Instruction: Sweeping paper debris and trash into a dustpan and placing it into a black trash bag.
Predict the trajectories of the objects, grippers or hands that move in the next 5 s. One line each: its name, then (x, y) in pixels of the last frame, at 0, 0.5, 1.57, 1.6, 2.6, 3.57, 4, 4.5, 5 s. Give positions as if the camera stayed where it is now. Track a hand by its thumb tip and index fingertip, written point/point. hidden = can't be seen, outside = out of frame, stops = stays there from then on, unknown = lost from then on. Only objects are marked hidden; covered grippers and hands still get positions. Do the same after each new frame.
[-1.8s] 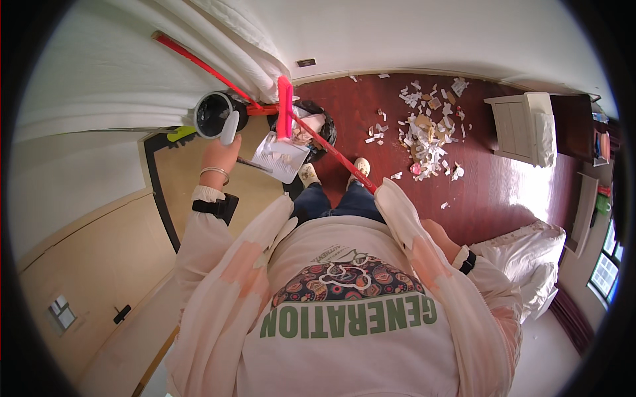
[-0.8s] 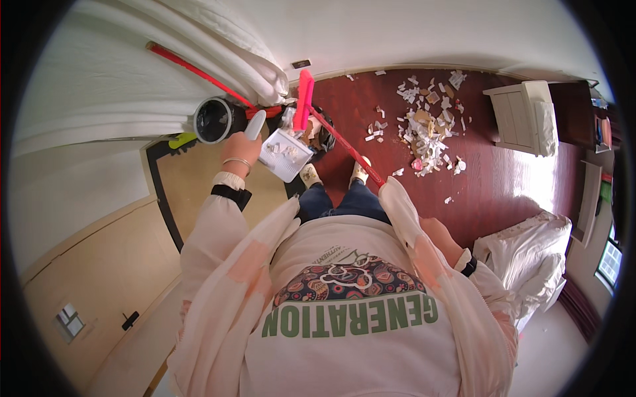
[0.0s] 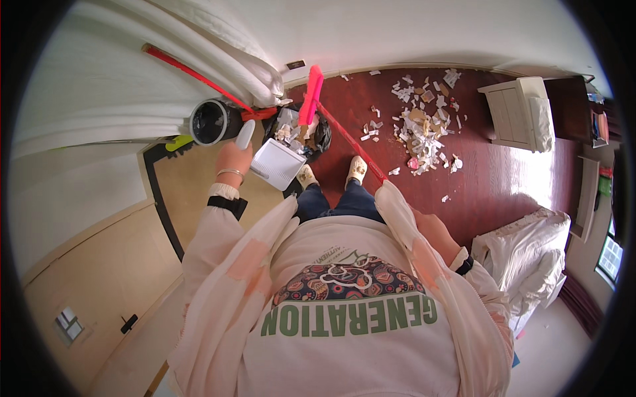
red broom with pink head: (339, 127) (320, 144) (314, 173) (314, 173) (304, 200) (381, 149) (369, 139) (359, 137) (361, 144)
white long-handled dustpan: (276, 164) (271, 172) (277, 196) (276, 198) (267, 211) (310, 157) (290, 141) (298, 134) (302, 140)
left hand: (251, 143)/(240, 149) (231, 182)/(223, 193) (257, 216)/(254, 222) (256, 216)/(254, 223) (235, 270)/(238, 273) (293, 195)/(281, 201) (293, 167)/(283, 176) (306, 151)/(295, 158) (298, 156)/(291, 162)
right hand: (408, 228)/(404, 203) (411, 233)/(409, 232) (396, 249)/(396, 250) (396, 251)/(395, 251) (415, 308)/(411, 295) (411, 230)/(415, 215) (392, 223)/(400, 206) (386, 222)/(392, 204) (395, 233)/(397, 218)

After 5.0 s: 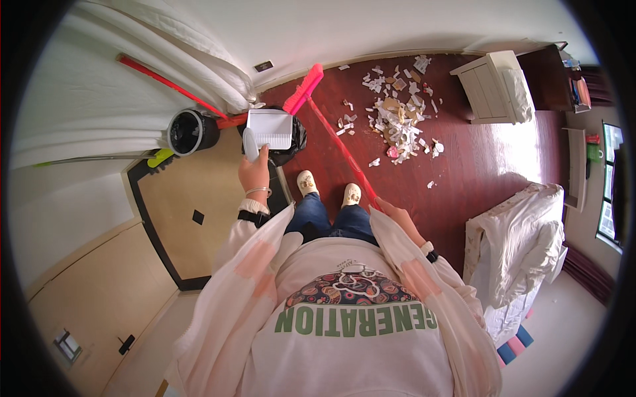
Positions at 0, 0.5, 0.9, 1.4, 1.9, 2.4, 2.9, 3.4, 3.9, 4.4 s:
red broom with pink head: (329, 128) (341, 127) (339, 124) (308, 144) (297, 170) (308, 155) (309, 178) (296, 181) (304, 142) (278, 163)
white long-handled dustpan: (269, 130) (263, 123) (265, 144) (280, 190) (274, 199) (276, 194) (281, 202) (263, 198) (266, 209) (245, 205)
left hand: (266, 146)/(260, 154) (254, 186)/(250, 196) (227, 203)/(231, 214) (240, 231)/(245, 241) (247, 224)/(251, 234) (248, 222)/(251, 232) (250, 227)/(254, 238) (230, 258)/(238, 267) (215, 267)/(225, 278) (203, 259)/(214, 271)
right hand: (376, 215)/(376, 200) (405, 248)/(406, 226) (407, 240)/(408, 218) (394, 228)/(390, 215) (379, 228)/(374, 217) (404, 238)/(407, 237) (411, 248)/(412, 250) (419, 259)/(418, 261) (415, 237)/(412, 235) (356, 219)/(347, 201)

